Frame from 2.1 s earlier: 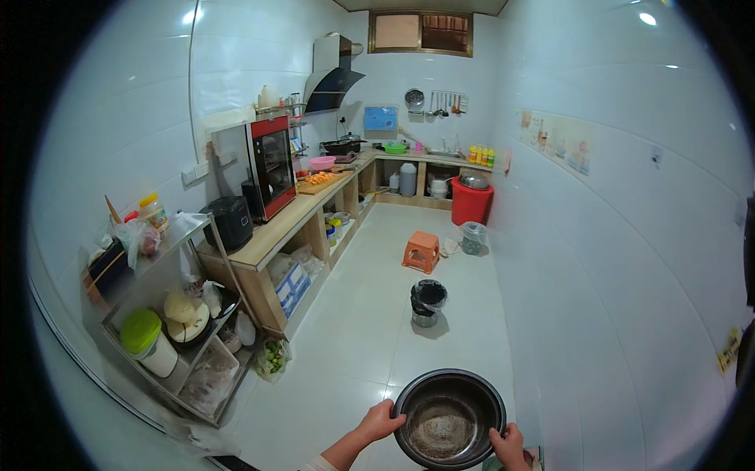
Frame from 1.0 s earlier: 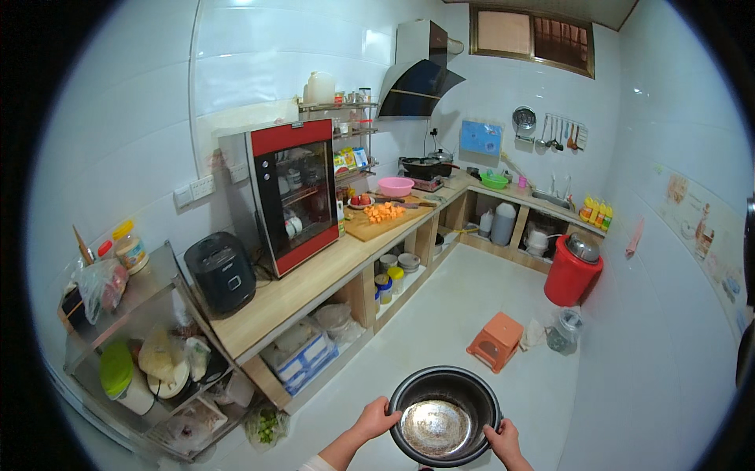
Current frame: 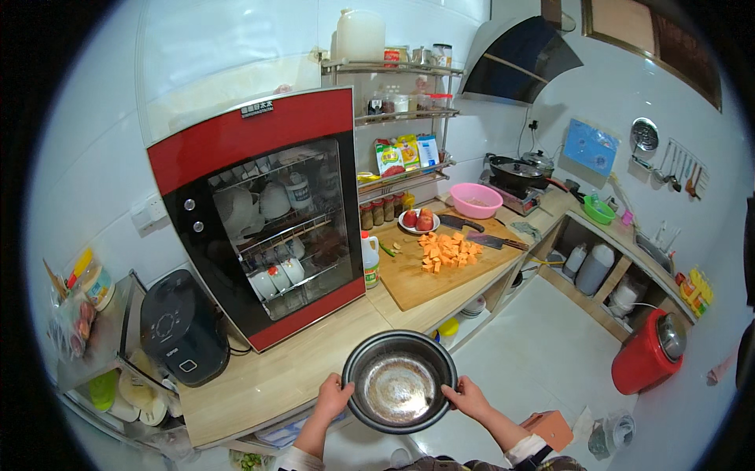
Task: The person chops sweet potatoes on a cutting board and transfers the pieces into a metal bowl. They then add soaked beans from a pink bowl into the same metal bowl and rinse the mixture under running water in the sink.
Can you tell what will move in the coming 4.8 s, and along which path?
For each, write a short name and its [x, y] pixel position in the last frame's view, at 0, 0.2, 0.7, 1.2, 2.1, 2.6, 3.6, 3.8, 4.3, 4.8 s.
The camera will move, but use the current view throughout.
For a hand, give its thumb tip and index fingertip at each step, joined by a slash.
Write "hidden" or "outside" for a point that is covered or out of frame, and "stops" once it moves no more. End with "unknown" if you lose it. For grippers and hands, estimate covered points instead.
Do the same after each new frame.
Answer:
dark metal pot: [399, 382] [378, 356] [350, 341] [359, 335] [361, 329] stops
steel cleaver with wooden handle: [493, 241] [493, 241] [493, 241] [493, 241] [493, 241] [493, 241] [503, 254] [506, 254] [485, 267] [487, 255]
left hand: [352, 384]/[341, 389] [336, 361]/[327, 366] [316, 354]/[311, 360] [345, 320]/[332, 312] [396, 304]/[382, 299] [392, 322]/[375, 323] [412, 313]/[393, 305] [444, 281]/[433, 265] [473, 278]/[465, 261] [477, 263]/[470, 249]
right hand: [443, 388]/[454, 390] [420, 357]/[429, 357] [389, 323]/[395, 323] [412, 315]/[414, 324] [510, 259]/[512, 252] [515, 254]/[519, 250] [523, 280]/[526, 280] [524, 283]/[527, 283] [496, 289]/[495, 287] [501, 278]/[501, 278]

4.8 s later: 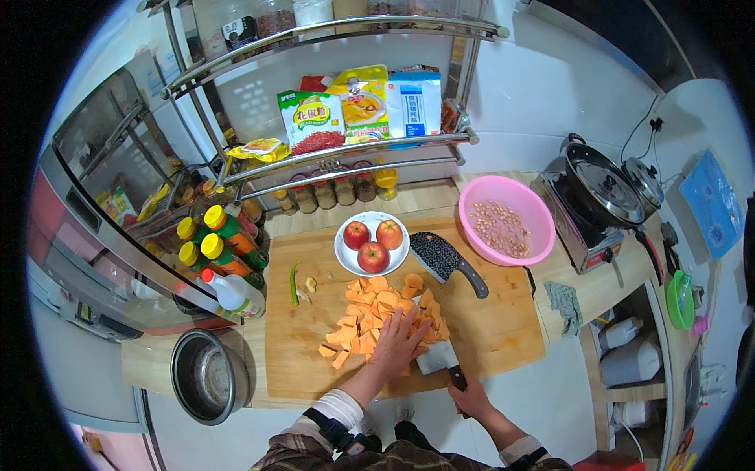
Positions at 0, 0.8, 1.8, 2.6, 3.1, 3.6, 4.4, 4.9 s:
steel cleaver with wooden handle: [439, 356] [339, 367] [207, 368] [433, 371] [403, 359] [403, 359] [401, 344] [260, 369]
chopped sweet potato pieces: [387, 318] [305, 323] [212, 371] [210, 379] stops
left hand: [426, 350]/[428, 322] [327, 368]/[309, 338] [216, 377]/[211, 370] [359, 384]/[359, 353] [388, 362]/[380, 330] [408, 350]/[402, 326] [412, 336]/[404, 310] [257, 358]/[233, 337]
right hand: [450, 388]/[455, 383] [379, 393]/[382, 381] [249, 394]/[255, 380] [447, 415]/[453, 415] [412, 405]/[418, 406] [415, 396]/[420, 395] [424, 390]/[429, 387] [302, 405]/[306, 398]

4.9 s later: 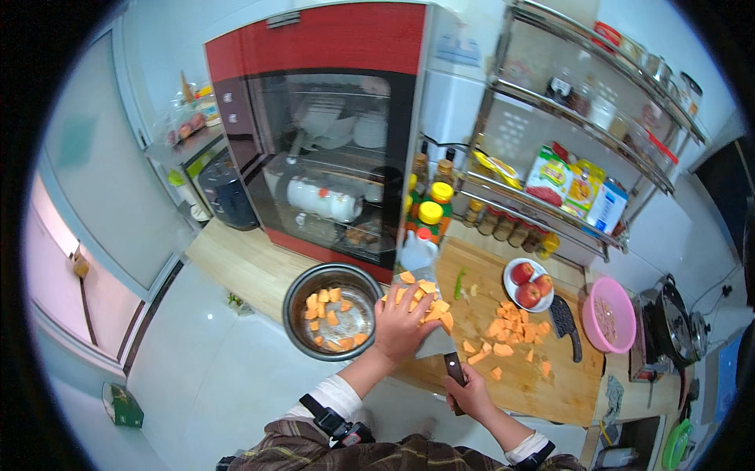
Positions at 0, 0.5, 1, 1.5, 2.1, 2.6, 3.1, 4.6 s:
steel cleaver with wooden handle: [435, 333] [369, 308] [406, 319] [548, 396] [527, 370] [525, 374] [527, 358] [473, 337]
left hand: [437, 323]/[432, 296] [344, 314]/[337, 294] [373, 311]/[377, 302] [497, 343]/[498, 329] [520, 335]/[511, 312] [533, 357]/[534, 339] [534, 343]/[534, 324] [426, 328]/[431, 322]
right hand: [444, 379]/[447, 375] [391, 358]/[400, 350] [428, 378]/[431, 371] [527, 432]/[529, 435] [516, 406]/[515, 410] [513, 409]/[512, 409] [519, 403]/[521, 404] [476, 393]/[483, 383]

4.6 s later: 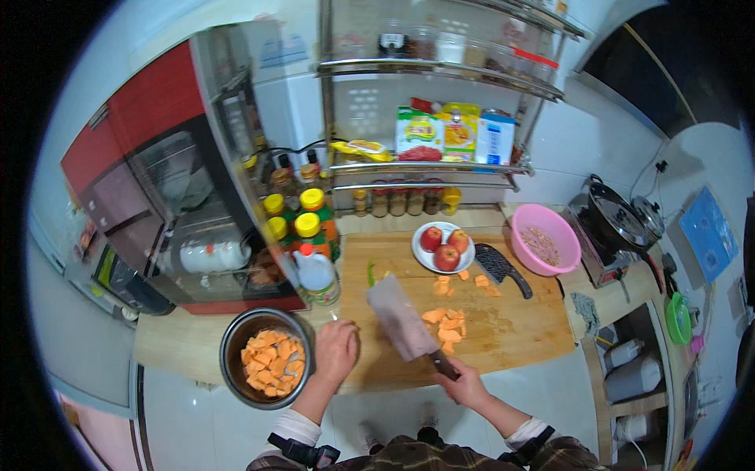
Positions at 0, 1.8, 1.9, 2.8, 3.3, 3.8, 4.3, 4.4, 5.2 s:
steel cleaver with wooden handle: [405, 324] [489, 329] [487, 330] [477, 328] [427, 315] [301, 341] [350, 337] [394, 332] [447, 347]
left hand: [352, 337]/[354, 329] [460, 327]/[459, 312] [459, 328]/[458, 312] [478, 313]/[473, 298] [424, 302]/[413, 284] [276, 336]/[263, 325] [301, 333]/[298, 324] [344, 338]/[344, 326] [452, 343]/[442, 317]
right hand: [434, 376]/[437, 363] [512, 366]/[515, 356] [511, 369]/[513, 362] [489, 368]/[489, 369] [453, 367]/[451, 360] [348, 385]/[352, 382] [397, 385]/[397, 379] [430, 384]/[431, 381] [457, 389]/[458, 391]

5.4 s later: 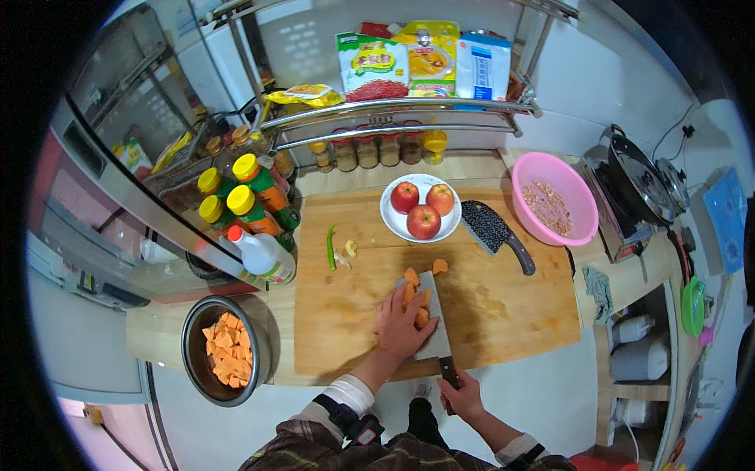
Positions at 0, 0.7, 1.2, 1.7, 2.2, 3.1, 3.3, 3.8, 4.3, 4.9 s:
steel cleaver with wooden handle: [433, 327] [290, 330] [249, 337] [255, 347] [260, 355] [353, 326] [433, 323] [477, 325] [475, 314] [483, 308]
left hand: [435, 321]/[424, 293] [265, 322]/[240, 303] [224, 346]/[207, 331] [247, 352]/[221, 330] [240, 353]/[227, 334] [271, 337]/[270, 334] [352, 322]/[353, 320] [381, 304]/[380, 301] [397, 347]/[399, 342] [388, 305]/[385, 304]
right hand: [440, 380]/[443, 381] [332, 386]/[338, 380] [297, 387]/[304, 381] [305, 397]/[310, 388] [307, 400]/[313, 391] [396, 387]/[398, 381] [452, 382]/[456, 382] [489, 380]/[490, 379] [488, 368]/[491, 372] [495, 360]/[498, 365]

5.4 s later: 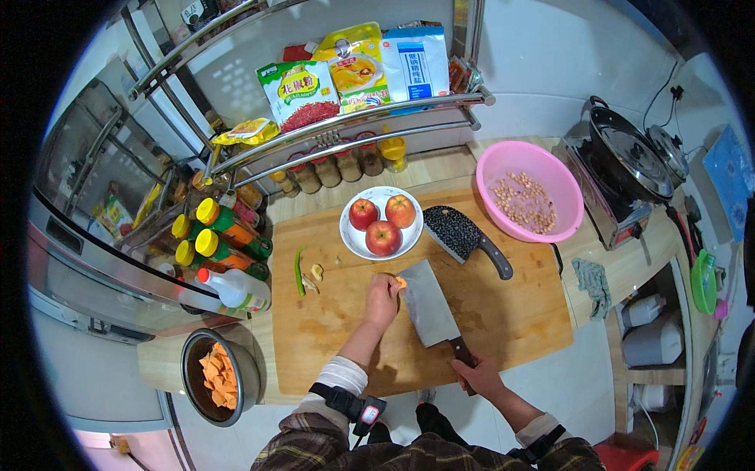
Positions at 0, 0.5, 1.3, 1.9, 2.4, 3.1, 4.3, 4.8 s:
steel cleaver with wooden handle: [432, 310] [361, 338] [244, 382] [251, 372] [254, 373] [269, 368] [488, 366] [637, 409]
single sweet potato chunk: [400, 283] [313, 318] hidden hidden hidden hidden hidden hidden
left hand: [396, 285]/[393, 285] [318, 321]/[314, 319] [218, 387]/[209, 369] [215, 383]/[213, 370] [224, 385]/[222, 380] [225, 382]/[224, 377] [425, 389]/[422, 388] [620, 434]/[606, 448]
right hand: [455, 363]/[459, 365] [404, 393]/[404, 384] [290, 421]/[298, 416] [301, 415]/[311, 412] [304, 416]/[313, 411] [317, 412]/[322, 405] [481, 427]/[478, 433] [619, 445]/[608, 434]

